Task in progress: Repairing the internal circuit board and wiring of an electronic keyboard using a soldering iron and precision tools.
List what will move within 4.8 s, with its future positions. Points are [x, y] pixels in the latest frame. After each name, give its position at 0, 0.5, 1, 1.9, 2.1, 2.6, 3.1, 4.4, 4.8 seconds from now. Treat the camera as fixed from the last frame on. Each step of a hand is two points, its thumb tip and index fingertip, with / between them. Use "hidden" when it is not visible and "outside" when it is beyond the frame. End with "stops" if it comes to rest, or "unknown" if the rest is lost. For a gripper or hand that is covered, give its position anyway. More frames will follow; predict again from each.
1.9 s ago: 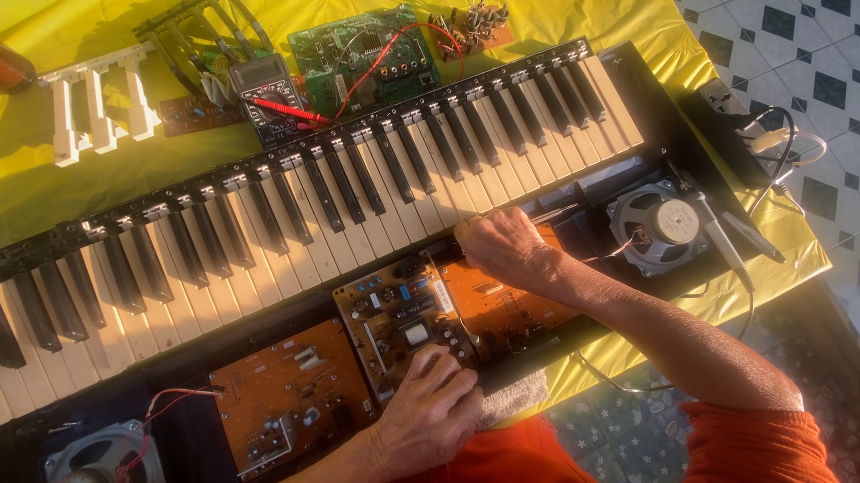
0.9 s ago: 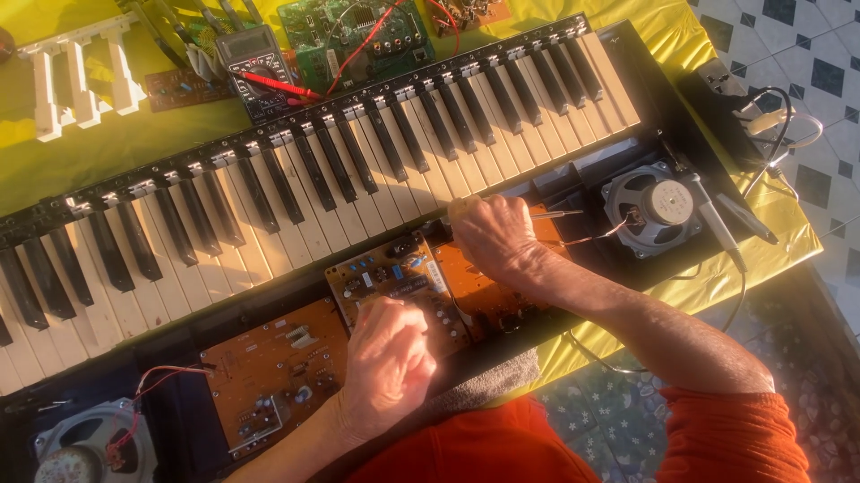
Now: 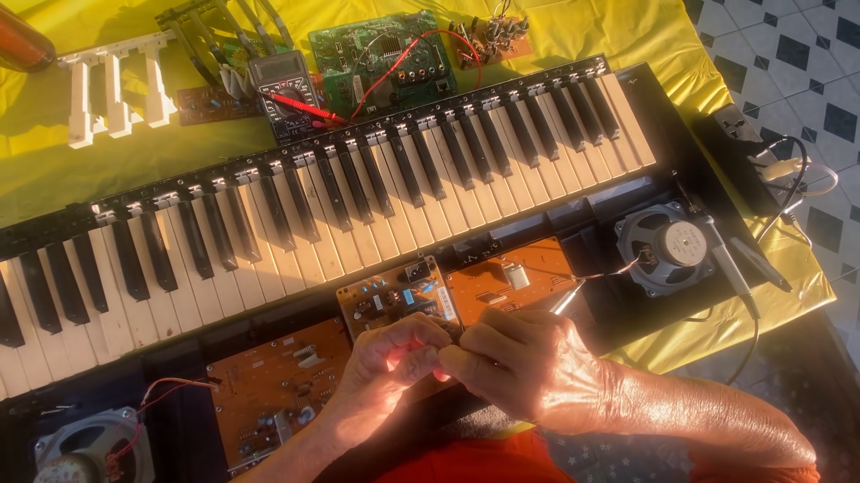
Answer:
clear-handled tester screwdriver: [554, 313] [561, 318] [543, 313] [521, 313] [519, 312] [521, 317] [538, 301] [514, 302] [516, 303]
left hand: [439, 356]/[447, 364] [459, 370]/[465, 370] [469, 406]/[460, 411] [440, 369]/[436, 372] [440, 372]/[436, 374] [450, 375]/[452, 362] [463, 371]/[464, 370] [429, 376]/[431, 376] [434, 379]/[434, 383]
right hand: [455, 350]/[457, 357] [466, 347]/[479, 368] [478, 370]/[493, 370] [491, 373]/[491, 366] [484, 372]/[486, 369] [475, 362]/[478, 367] [451, 372]/[469, 363] [499, 372]/[499, 356] [492, 369]/[504, 361]

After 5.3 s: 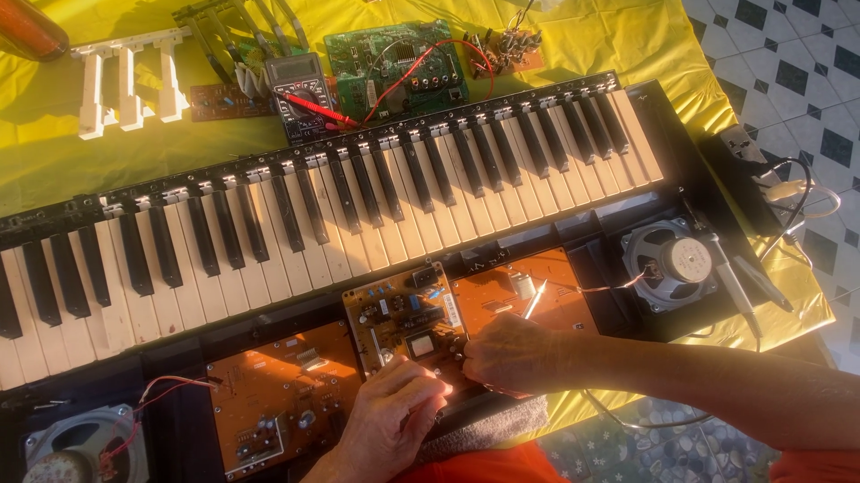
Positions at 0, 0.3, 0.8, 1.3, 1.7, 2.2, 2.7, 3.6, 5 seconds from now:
clear-handled tester screwdriver: [528, 313] [524, 315] [516, 324] [532, 320] [538, 345] [550, 395] [552, 392] [551, 395] [543, 394]
left hand: [443, 392]/[446, 390] [447, 394]/[449, 392] [450, 393]/[453, 391] [454, 398]/[457, 393] [479, 400]/[471, 396] [485, 408]/[475, 387] [485, 422]/[476, 389] [491, 424]/[472, 390] [488, 424]/[477, 384]
right hand: [487, 369]/[493, 372] [491, 369]/[498, 374] [489, 392]/[499, 380] [485, 373]/[495, 375] [523, 358]/[508, 375] [538, 407]/[528, 395] [539, 400]/[533, 393] [532, 400]/[531, 395] [520, 392]/[523, 381]

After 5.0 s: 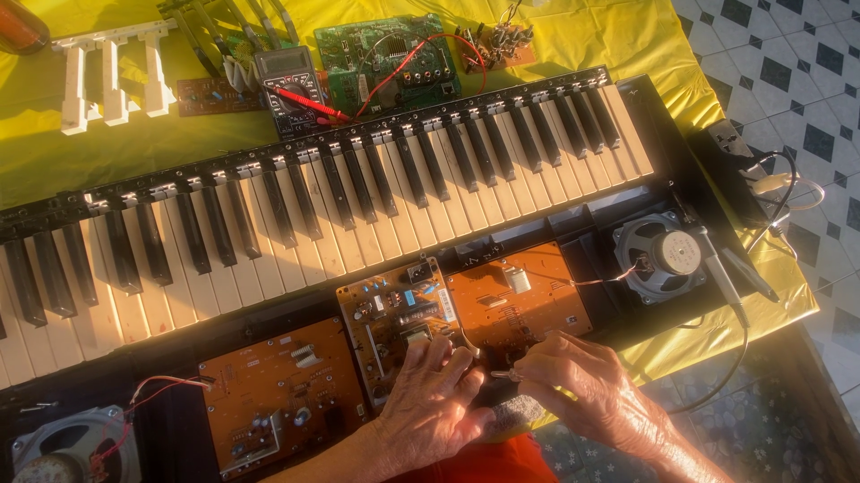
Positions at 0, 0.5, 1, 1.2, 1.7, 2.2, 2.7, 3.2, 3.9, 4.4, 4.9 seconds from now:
clear-handled tester screwdriver: [540, 382] [529, 385] [525, 385] [522, 386] [520, 383] [517, 384] [526, 379] [535, 374] [518, 374] [532, 380] [535, 391]
left hand: [485, 415]/[474, 375] [490, 412]/[469, 376] [492, 413]/[469, 375] [491, 412]/[468, 379] [490, 412]/[468, 376] [492, 414]/[467, 376] [501, 380]/[503, 347] [510, 371]/[504, 361] [517, 395]/[513, 367] [515, 388]/[513, 379] [514, 394]/[513, 381]
right hand: [517, 381]/[521, 370] [514, 385]/[516, 386] [517, 385]/[513, 392] [503, 388]/[523, 392] [501, 386]/[515, 379] [504, 371]/[505, 382] [485, 347]/[492, 327] [505, 375]/[506, 373] [505, 386]/[510, 367] [513, 384]/[509, 367] [518, 403]/[508, 382]

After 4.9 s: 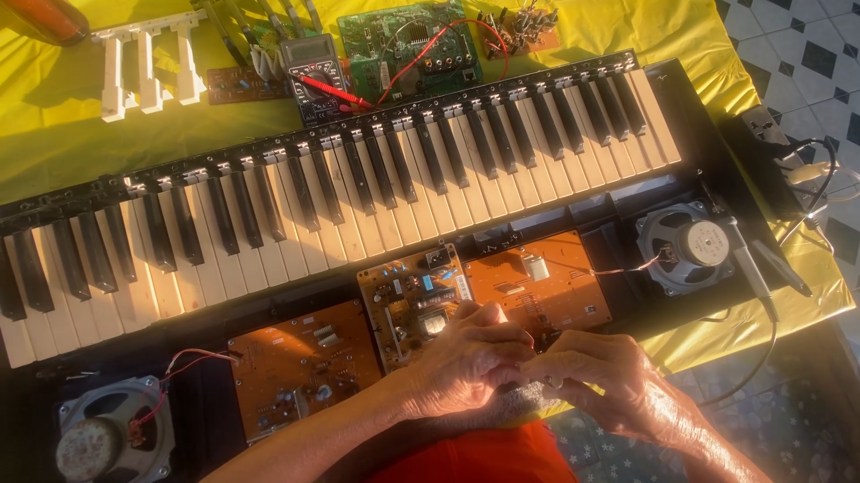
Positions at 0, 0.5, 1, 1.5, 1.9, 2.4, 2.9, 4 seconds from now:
clear-handled tester screwdriver: [554, 377] [570, 398] [563, 381] [661, 351] [686, 309] [665, 280] hidden [612, 262]
left hand: [533, 380]/[531, 368] [544, 393]/[544, 374] [507, 380]/[508, 335] [427, 336]/[446, 338] [477, 380]/[471, 324] [458, 341]/[459, 334] [456, 340]/[458, 337] [308, 362]/[316, 345]
right hand: [537, 387]/[527, 367] [525, 407]/[556, 381] [555, 385]/[550, 369] [700, 365]/[709, 366] [720, 313]/[731, 321] [660, 277]/[649, 262] [682, 281]/[688, 278] [506, 292]/[501, 286]

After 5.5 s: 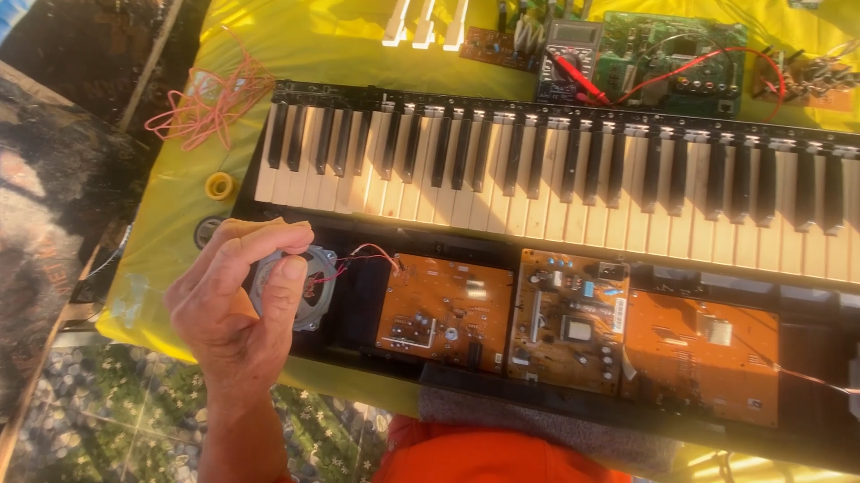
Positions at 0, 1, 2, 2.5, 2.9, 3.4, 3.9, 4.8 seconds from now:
clear-handled tester screwdriver: hidden hidden hidden hidden hidden [794, 298] [850, 333] outside
left hand: [297, 247]/[303, 232] [607, 315]/[608, 309] [598, 320]/[601, 311] [598, 318]/[599, 314] [594, 316]/[591, 317] [639, 294]/[662, 282] [689, 303]/[707, 295] [783, 323]/[798, 321]
right hand: [810, 368]/[803, 350] [718, 273]/[714, 277] [711, 297]/[725, 294] [724, 283]/[733, 279] [728, 283]/[733, 279] [764, 294]/[767, 284] [807, 325]/[807, 306] [844, 335]/[829, 323]

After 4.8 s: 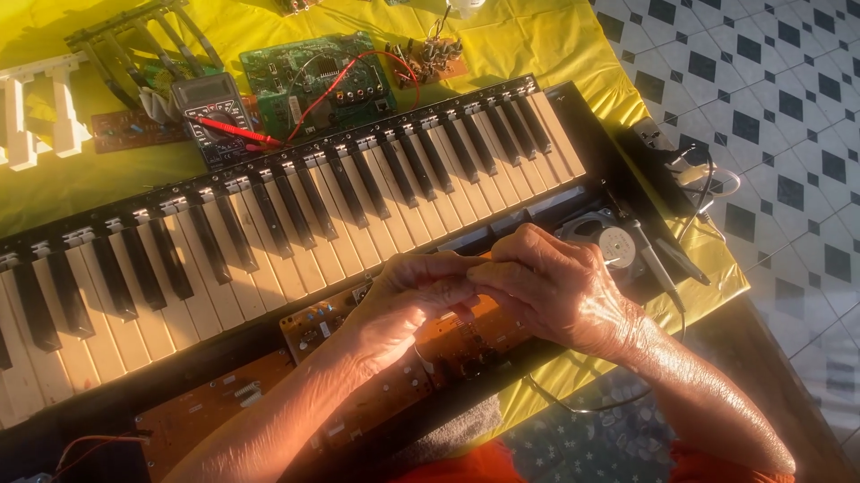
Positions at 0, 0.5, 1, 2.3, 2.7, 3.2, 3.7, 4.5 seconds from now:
clear-handled tester screwdriver: [591, 268] [599, 255] [585, 257] [575, 236] [576, 243] stops
left hand: [470, 282]/[482, 271] [479, 277]/[486, 274] [448, 285]/[454, 277] [413, 319]/[423, 328] [415, 317]/[427, 325] [419, 320]/[429, 328] [423, 330]/[430, 331] [424, 334]/[432, 332]
right hand: [481, 290]/[476, 280] [483, 282]/[484, 275] [491, 265]/[509, 260] [510, 232]/[511, 247] [506, 237]/[508, 247] [509, 239]/[513, 249] [504, 240]/[510, 237] [513, 240]/[515, 250]

